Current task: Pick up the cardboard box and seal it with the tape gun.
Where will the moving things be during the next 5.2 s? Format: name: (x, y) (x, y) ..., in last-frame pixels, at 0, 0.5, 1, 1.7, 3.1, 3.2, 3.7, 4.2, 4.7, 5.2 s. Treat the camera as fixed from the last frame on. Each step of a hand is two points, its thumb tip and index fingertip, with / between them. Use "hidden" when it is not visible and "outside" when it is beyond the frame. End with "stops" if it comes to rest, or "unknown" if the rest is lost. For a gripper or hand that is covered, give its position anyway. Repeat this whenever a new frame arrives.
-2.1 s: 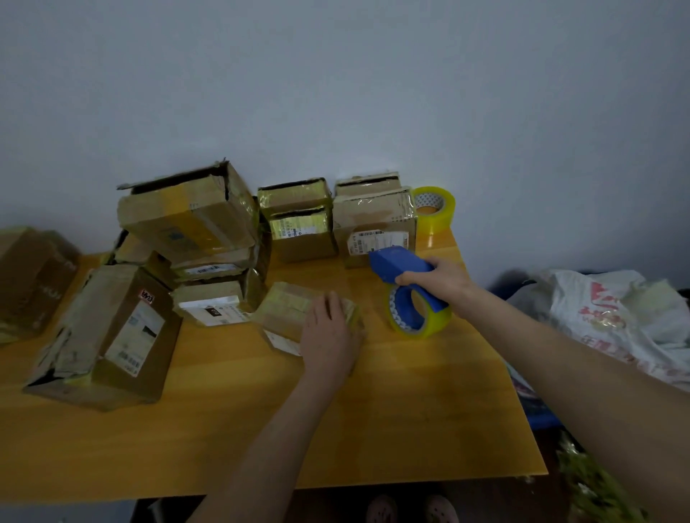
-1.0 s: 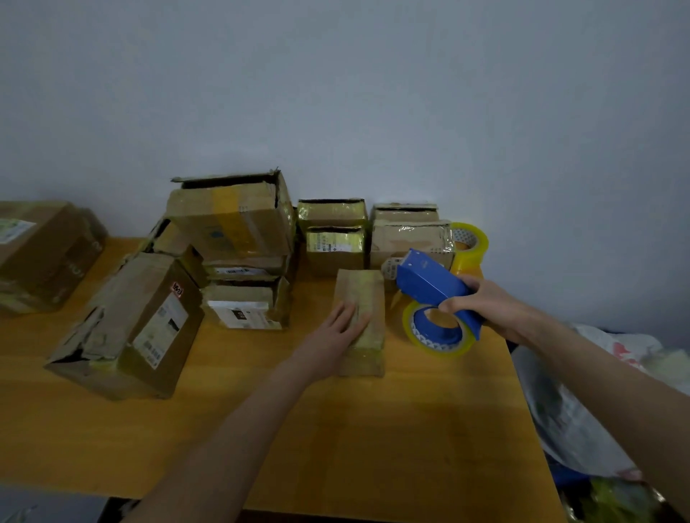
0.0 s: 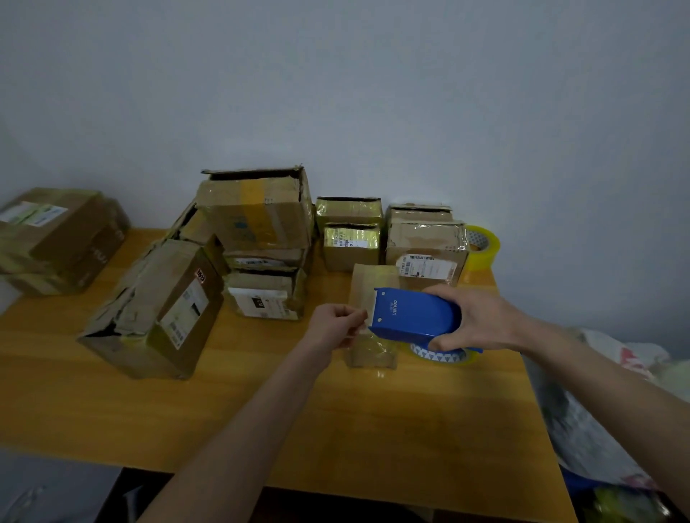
blue tape gun with tape roll: (424, 321) (457, 336) (459, 336) (459, 333) (447, 341) (447, 339) (479, 347) (448, 351) (468, 349) (443, 347)
left hand: (366, 311)/(366, 317) (325, 323)/(324, 333) (331, 321)/(331, 329) (327, 313)/(329, 324) (373, 360)/(391, 317) (366, 362)/(386, 318) (360, 359)/(389, 317) (366, 357)/(391, 317) (369, 359)/(392, 320) (374, 357)/(391, 315)
right hand: (427, 346)/(416, 299) (462, 354)/(446, 314) (463, 354)/(448, 315) (460, 348)/(446, 313) (445, 359)/(439, 318) (448, 361)/(436, 309) (483, 366)/(455, 319) (437, 363)/(426, 333) (449, 355)/(457, 338) (440, 325)/(439, 344)

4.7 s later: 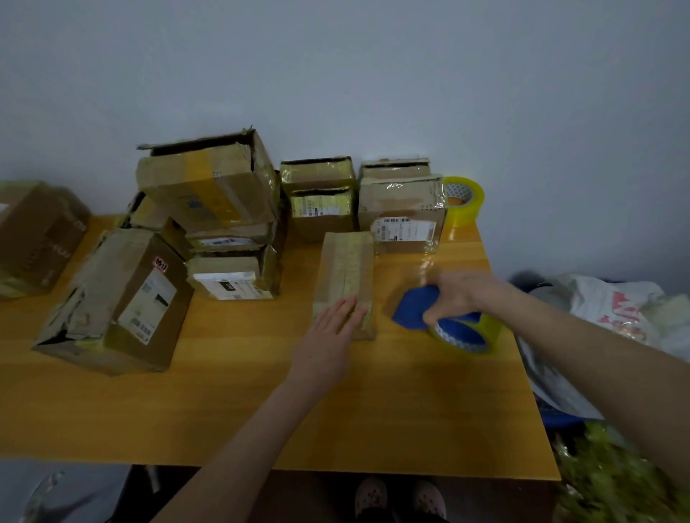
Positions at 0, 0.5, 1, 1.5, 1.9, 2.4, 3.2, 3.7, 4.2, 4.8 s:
small narrow cardboard box: (345, 284) (345, 284) (344, 287) (343, 288) (344, 286) (344, 283) (346, 283) (329, 287) (337, 302) (339, 291)
blue tape gun with tape roll: (445, 317) (421, 315) (432, 314) stops
left hand: (343, 337)/(363, 294) (348, 335)/(361, 289) (314, 316)/(308, 289) (320, 308)/(314, 297) (323, 316)/(314, 305) (348, 321)/(316, 273) (333, 321)/(321, 272) (323, 328)/(303, 269) (339, 305)/(317, 273) (365, 326)/(363, 276)
right hand: (426, 324)/(436, 305) (417, 292)/(419, 311) (356, 306)/(367, 290) (360, 302)/(381, 286) (367, 309)/(376, 291) (346, 320)/(361, 269) (359, 322)/(359, 279) (341, 297)/(340, 280) (338, 304)/(365, 283) (436, 323)/(451, 324)

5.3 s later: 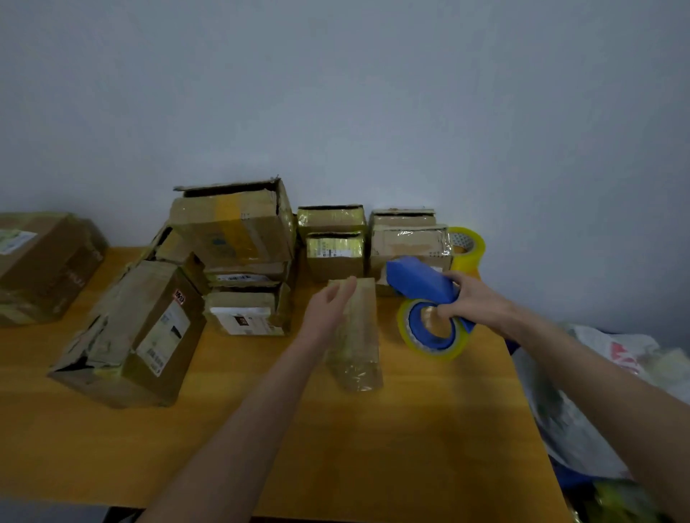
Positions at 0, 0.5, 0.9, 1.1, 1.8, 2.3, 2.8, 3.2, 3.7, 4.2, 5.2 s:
blue tape gun with tape roll: (430, 305) (392, 319) (420, 339) (432, 349) (427, 353) (415, 361) (418, 360) (445, 363) (423, 367) (432, 350) (439, 351)
left hand: (362, 280)/(343, 282) (337, 311)/(342, 316) (292, 338)/(291, 345) (294, 351)/(294, 358) (302, 356)/(300, 363) (311, 356)/(306, 362) (342, 380)/(357, 334) (334, 381)/(355, 338) (340, 380)/(357, 337) (343, 358)/(345, 323) (328, 352)/(331, 349)
right hand: (433, 318)/(431, 287) (398, 346)/(383, 293) (427, 358)/(406, 316) (442, 366)/(416, 320) (439, 372)/(415, 328) (427, 381)/(406, 336) (417, 380)/(409, 332) (453, 379)/(430, 334) (419, 382)/(415, 356) (424, 334)/(430, 341) (365, 350)/(366, 337)

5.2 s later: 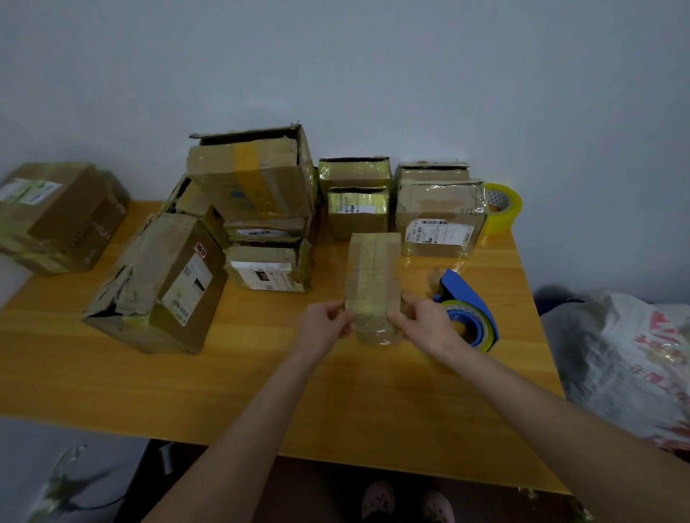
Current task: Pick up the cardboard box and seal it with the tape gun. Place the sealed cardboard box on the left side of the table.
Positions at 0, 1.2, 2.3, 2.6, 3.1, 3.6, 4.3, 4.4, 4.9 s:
small narrow cardboard box: (373, 287) (373, 283) (369, 285) (345, 247) (219, 161) (94, 173) (37, 187) (56, 190) (120, 211)
left hand: (350, 310)/(353, 307) (374, 324)/(354, 271) (358, 288)/(349, 280) (330, 254)/(322, 242) (156, 171)/(158, 165) (2, 164)/(19, 157) outside outside (44, 208)/(52, 202)
right hand: (388, 309)/(389, 296) (389, 315)/(389, 268) (382, 285)/(396, 276) (354, 255)/(367, 250) (197, 166)/(218, 168) (59, 165)/(69, 166) outside/(1, 179) outside/(22, 180) (81, 218)/(92, 212)

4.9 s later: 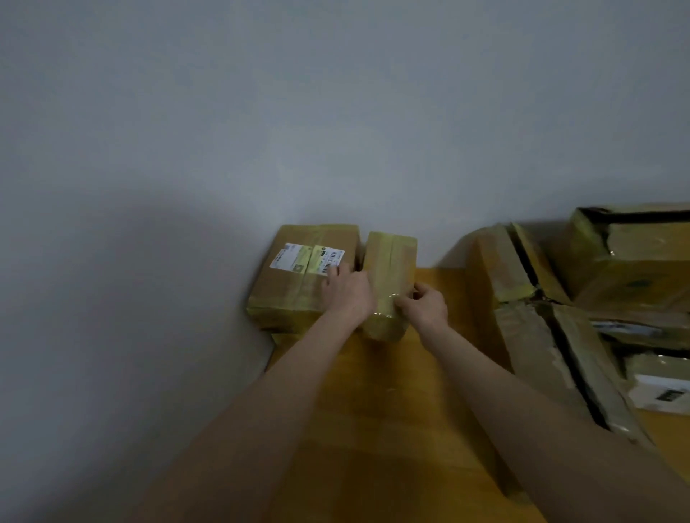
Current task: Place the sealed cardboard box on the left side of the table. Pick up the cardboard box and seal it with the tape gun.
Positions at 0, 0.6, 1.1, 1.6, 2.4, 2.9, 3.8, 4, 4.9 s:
small narrow cardboard box: (388, 284) (378, 293) stops
cardboard box with orange tape stripe: (631, 259) (631, 259) (631, 259) (631, 259) (668, 227) outside outside outside outside
small worn open-flap cardboard box: (636, 329) (636, 329) (636, 329) (636, 329) (636, 329) outside outside outside outside
left hand: (369, 286)/(364, 277) (364, 290)/(358, 264) (536, 293)/(536, 267) outside (676, 183)/(607, 194) outside outside outside outside
right hand: (397, 298)/(401, 289) (393, 300)/(400, 278) (586, 315)/(592, 286) outside outside outside outside outside outside

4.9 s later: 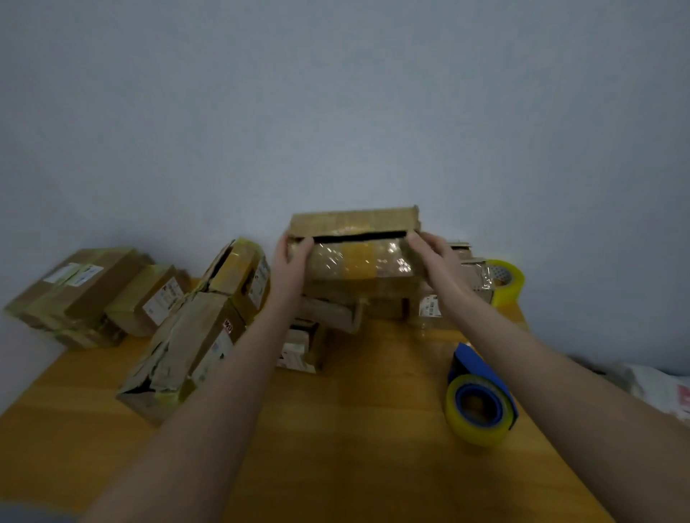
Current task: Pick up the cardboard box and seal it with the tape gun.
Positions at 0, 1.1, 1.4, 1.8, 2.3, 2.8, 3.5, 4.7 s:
blue tape gun with tape roll: (480, 396) (480, 396) (480, 396) (480, 396) (476, 396) (478, 319) (431, 351) (440, 348)
cardboard box with orange tape stripe: (355, 254) (377, 381) (372, 392) (371, 390) (377, 387) (420, 396) (411, 414) (411, 414)
small worn open-flap cardboard box: (329, 311) (321, 296) stops
left hand: (310, 237)/(293, 227) (326, 334)/(312, 327) (325, 355)/(309, 347) (386, 406)/(375, 358) (379, 408)/(373, 367) (422, 415)/(412, 369) (373, 331)/(385, 355) (311, 354)/(314, 359)
right hand: (406, 234)/(415, 233) (418, 341)/(434, 351) (407, 365)/(434, 350) (402, 370)/(426, 336) (489, 406)/(506, 416) (486, 327)/(478, 299) (433, 367)/(430, 332) (450, 364)/(433, 319)

